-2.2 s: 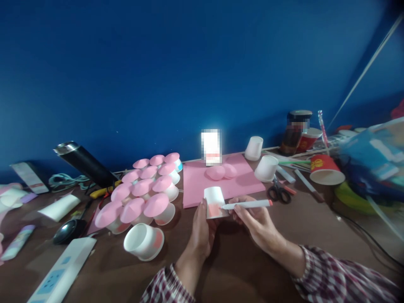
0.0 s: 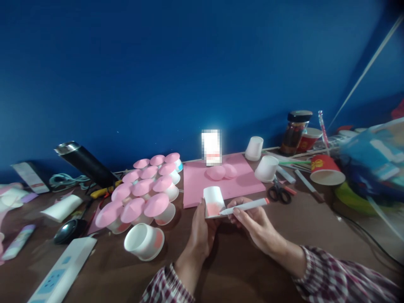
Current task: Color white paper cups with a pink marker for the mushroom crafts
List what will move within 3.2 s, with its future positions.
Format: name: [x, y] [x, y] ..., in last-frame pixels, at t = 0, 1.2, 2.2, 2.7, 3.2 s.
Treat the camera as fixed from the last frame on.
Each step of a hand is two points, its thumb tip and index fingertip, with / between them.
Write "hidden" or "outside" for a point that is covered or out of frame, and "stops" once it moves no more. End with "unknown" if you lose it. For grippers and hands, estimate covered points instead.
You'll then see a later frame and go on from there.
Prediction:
pink marker with white barrel: [244, 206] [245, 203] [241, 198] [240, 201] [241, 203]
left hand: [205, 197]/[219, 204] [203, 196]/[217, 199] [204, 198]/[210, 196] [204, 199]/[209, 198] [205, 197]/[214, 200]
right hand: [232, 207]/[230, 208] [237, 201]/[237, 211] [235, 195]/[237, 204] [235, 196]/[234, 204] [236, 198]/[237, 209]

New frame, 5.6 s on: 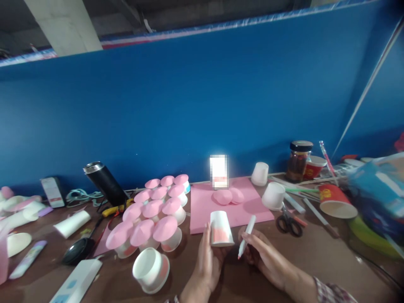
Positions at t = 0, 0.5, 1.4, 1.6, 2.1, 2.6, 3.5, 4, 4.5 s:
pink marker with white barrel: [247, 237] [247, 236] [251, 231] [256, 227] [255, 232] [254, 235] stops
right hand: [241, 232]/[242, 243] [240, 232]/[244, 245] [245, 228]/[244, 237] [247, 226]/[246, 232] [244, 232]/[241, 235] [242, 236]/[241, 239] stops

